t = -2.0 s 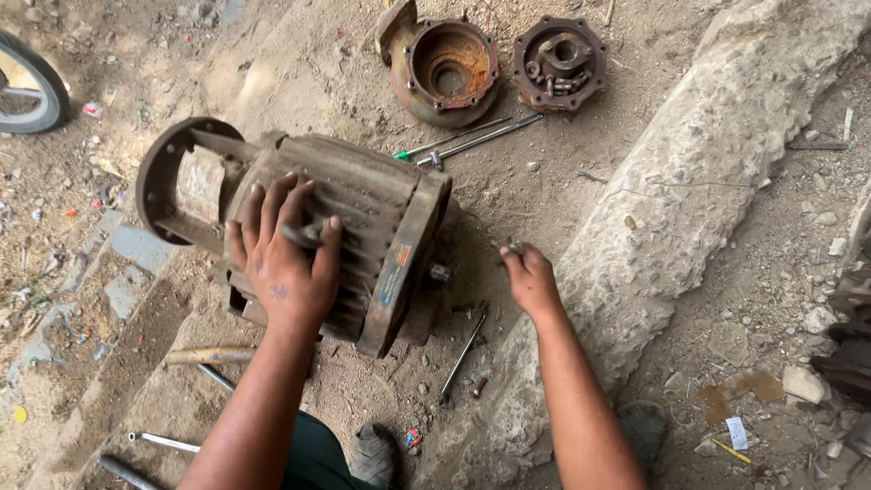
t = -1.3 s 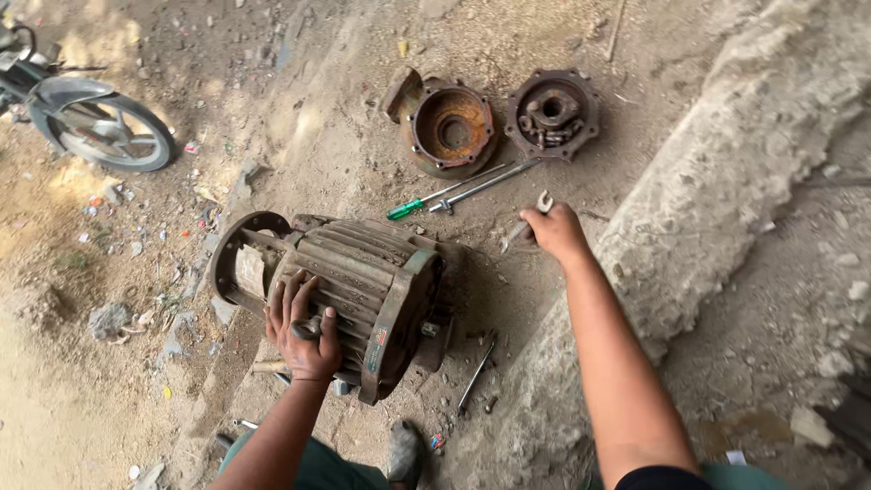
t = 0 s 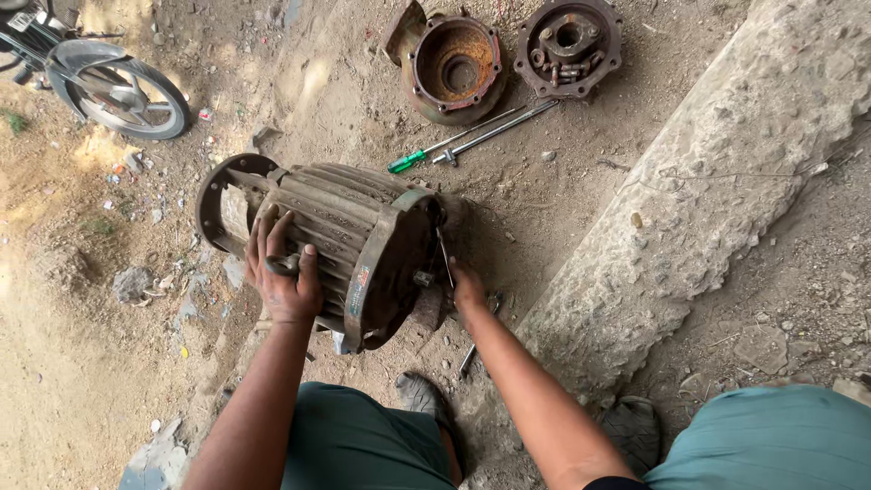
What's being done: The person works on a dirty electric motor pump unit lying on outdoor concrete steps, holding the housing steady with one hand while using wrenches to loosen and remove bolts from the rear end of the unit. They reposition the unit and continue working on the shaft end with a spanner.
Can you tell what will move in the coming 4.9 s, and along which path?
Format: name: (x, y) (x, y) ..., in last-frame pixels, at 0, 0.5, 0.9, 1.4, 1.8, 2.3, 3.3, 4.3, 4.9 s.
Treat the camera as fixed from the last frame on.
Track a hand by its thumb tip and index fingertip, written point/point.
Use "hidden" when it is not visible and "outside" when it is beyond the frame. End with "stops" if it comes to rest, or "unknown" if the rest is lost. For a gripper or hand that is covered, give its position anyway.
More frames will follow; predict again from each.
short open-ended spanner: (445, 259) (443, 246) (441, 244) (435, 244) (432, 244) (431, 248) (439, 239) (517, 256) (517, 256)
left hand: (312, 246)/(288, 214) (310, 246)/(287, 215) (314, 245)/(290, 214) (315, 246)/(291, 215) (316, 246)/(292, 214) (314, 246)/(290, 213) (319, 247)/(295, 215) (337, 239)/(311, 207) (349, 239)/(322, 206)
right hand: (444, 237)/(432, 246) (437, 243)/(441, 222) (437, 246)/(438, 230) (434, 252)/(433, 240) (433, 241)/(433, 234) (431, 250)/(425, 250) (444, 244)/(446, 239) (484, 347)/(479, 344) (505, 341)/(494, 332)

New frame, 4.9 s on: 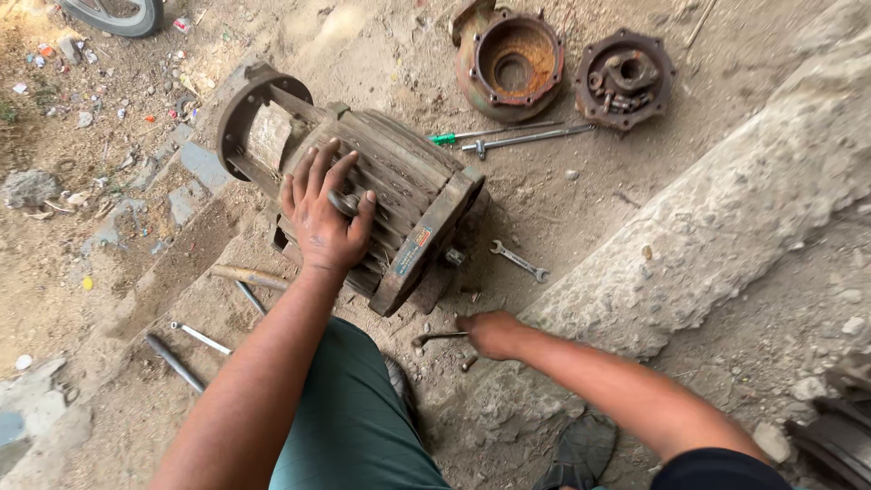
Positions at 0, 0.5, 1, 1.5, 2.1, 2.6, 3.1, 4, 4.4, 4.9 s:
ribbed electric motor: (362, 199) (362, 197) (358, 198) (353, 199) (346, 197) stops
long offset ring spanner: (456, 335) (532, 319) (531, 307) (521, 263) (466, 262) (440, 265) (427, 268) (426, 257) (427, 251) (441, 264)
left hand: (373, 198)/(353, 155) (374, 194)/(354, 153) (372, 192)/(351, 153) (360, 194)/(341, 153) (352, 194)/(334, 155) (344, 191)/(325, 153) stops
right hand: (475, 339)/(464, 329) (524, 316)/(520, 306) (520, 306)/(513, 288) (521, 279)/(531, 260) (459, 258)/(460, 256) (422, 281)/(441, 240) (409, 285)/(442, 250) (403, 288)/(440, 252) (391, 288)/(395, 271) (420, 294)/(446, 262)

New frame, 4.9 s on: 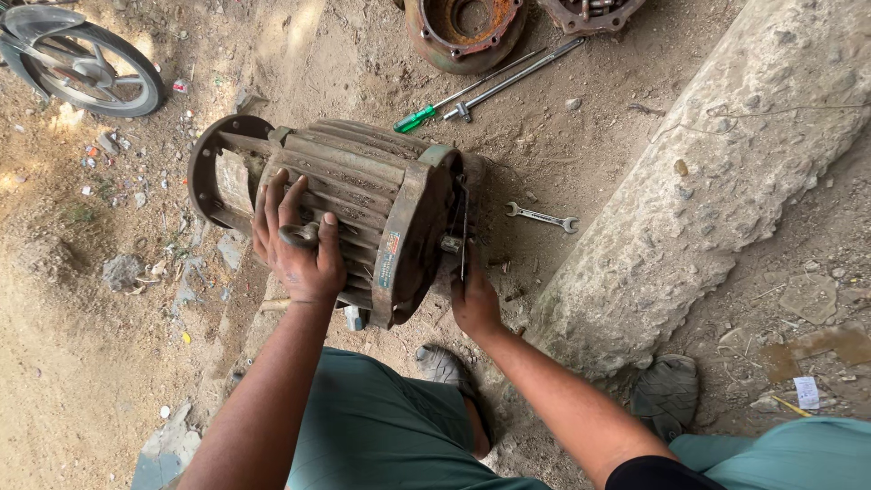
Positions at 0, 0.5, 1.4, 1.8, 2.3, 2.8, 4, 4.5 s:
ribbed electric motor: (335, 211) (332, 211) (340, 212) (340, 212) (342, 213) (345, 211) (354, 205) (354, 206)
long offset ring spanner: (464, 245) (482, 242) (501, 167) (472, 169) (465, 141) (479, 140) hidden hidden
left hand: (332, 212)/(302, 178) (327, 208)/(296, 173) (359, 209)/(327, 173) (359, 205)/(329, 171) (363, 204)/(332, 170) (376, 197)/(343, 163) (393, 189)/(361, 156) (395, 189)/(360, 154)
right hand: (456, 279)/(472, 240) (473, 271)/(481, 238) (505, 163)/(494, 161) (471, 161)/(469, 159) (465, 156)/(475, 146) (484, 145)/(494, 130) (452, 176)/(530, 170) (451, 169)/(523, 155)

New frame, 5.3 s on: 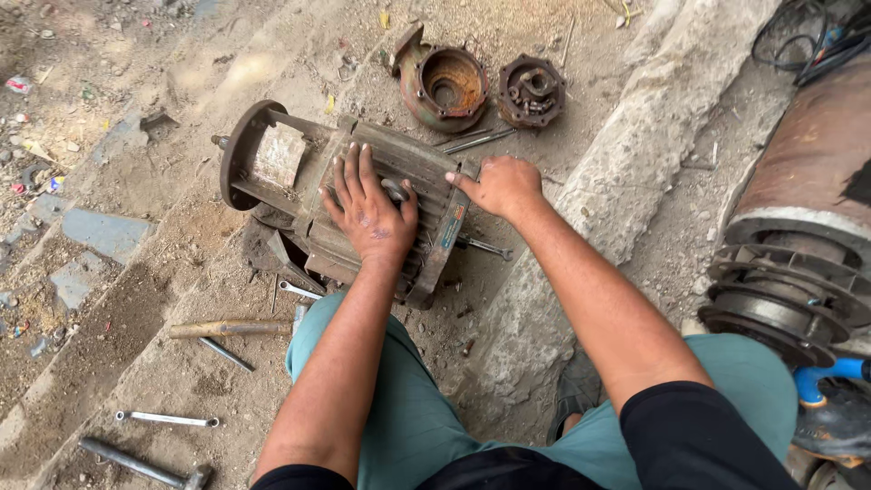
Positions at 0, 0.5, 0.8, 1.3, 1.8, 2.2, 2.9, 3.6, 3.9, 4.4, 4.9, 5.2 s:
ribbed electric motor: (357, 201) (345, 200) (352, 204) (354, 200) (351, 194) (355, 181) (372, 196) (372, 192) (374, 186) (379, 189) stops
long offset ring spanner: hidden (465, 187) (464, 182) (462, 174) (451, 164) (461, 158) (501, 167) (505, 158) (498, 152) (496, 156) (505, 163) (509, 165)
left hand: (405, 189)/(361, 146) (457, 255)/(449, 195) (448, 270)/(438, 213) (437, 247)/(434, 192) (433, 224)/(434, 174) (445, 205)/(441, 171) (471, 214)/(470, 177) (474, 208)/(471, 170) (473, 209)/(472, 169) (472, 205)/(470, 166) (477, 212)/(475, 173) (481, 212)/(478, 175)
right hand: (453, 179)/(494, 177) (468, 170)/(474, 169) (455, 213)/(460, 218) (456, 157)/(460, 176) (466, 143)/(450, 153) (479, 141)/(462, 150) (525, 145)/(504, 151) (523, 134)/(507, 147) (513, 120)/(505, 141) (511, 124)/(504, 142) (521, 139)/(513, 155) (526, 138)/(518, 157)

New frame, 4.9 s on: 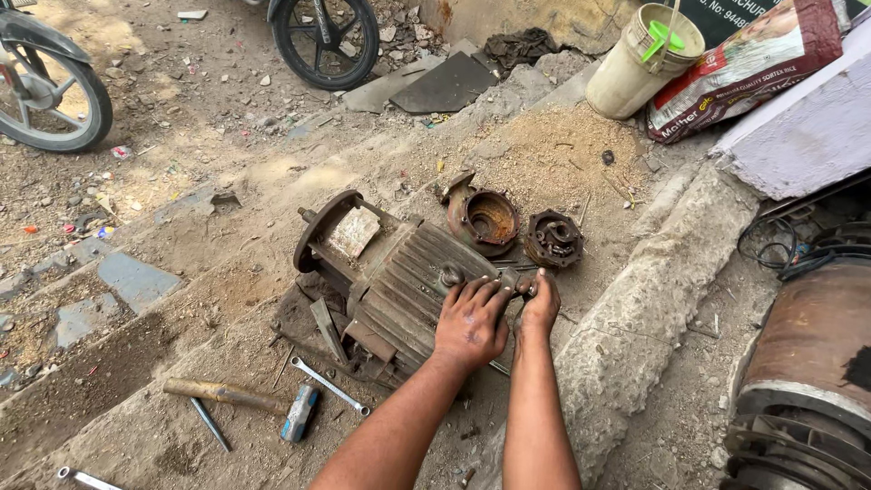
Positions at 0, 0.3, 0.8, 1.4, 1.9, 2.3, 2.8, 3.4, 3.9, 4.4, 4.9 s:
long offset ring spanner: (527, 287) (530, 290) (532, 292) (501, 345) (484, 355) (473, 354) (497, 334) (509, 311) (499, 282) (488, 276) (495, 277)
left hand: (502, 322)/(505, 287) (506, 323)/(507, 289) (507, 323)/(509, 288) (497, 315)/(503, 285) (487, 319)/(493, 287) (483, 324)/(488, 288) (463, 348)/(471, 303) (461, 346)/(468, 306) (469, 341)/(467, 296) (466, 340)/(461, 295) (466, 344)/(460, 299)
right hand: (544, 270)/(536, 282) (549, 269)/(539, 284) (544, 280)/(536, 285) (501, 335)/(503, 324) (481, 354)/(487, 333) (466, 353)/(477, 329) (510, 309)/(501, 325) (496, 300)/(485, 310) (499, 265)/(488, 275) (486, 259)/(482, 267) (519, 234)/(504, 254)

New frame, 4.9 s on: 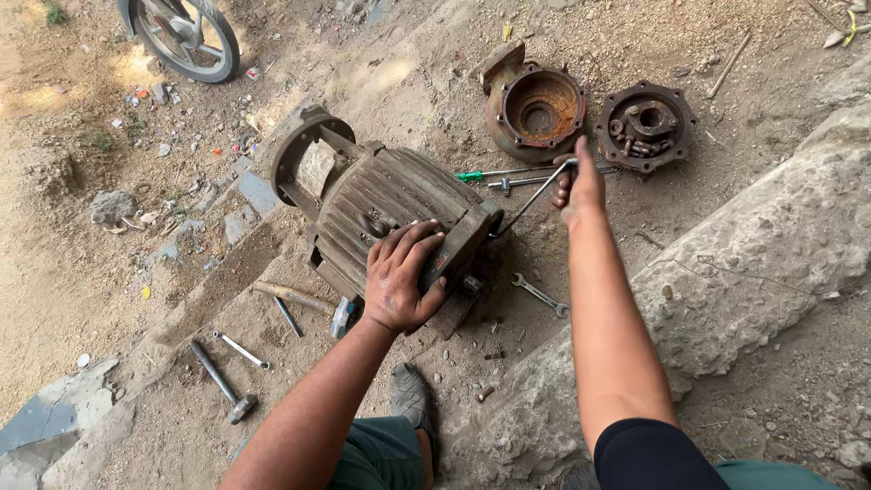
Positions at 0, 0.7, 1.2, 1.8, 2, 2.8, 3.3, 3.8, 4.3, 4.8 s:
long offset ring spanner: (536, 195) (494, 268) (474, 291) (525, 279) (568, 236) (548, 195) (542, 200) (505, 254) (484, 281) (570, 215)
right hand: (572, 138)/(555, 165) (486, 262)/(485, 259) (458, 305)/(473, 274) (509, 261)/(514, 271) (589, 207)/(572, 224) (568, 153)/(556, 168) (561, 160)/(552, 176) (485, 263)/(497, 248) (471, 310)/(482, 271) (588, 182)/(575, 208)

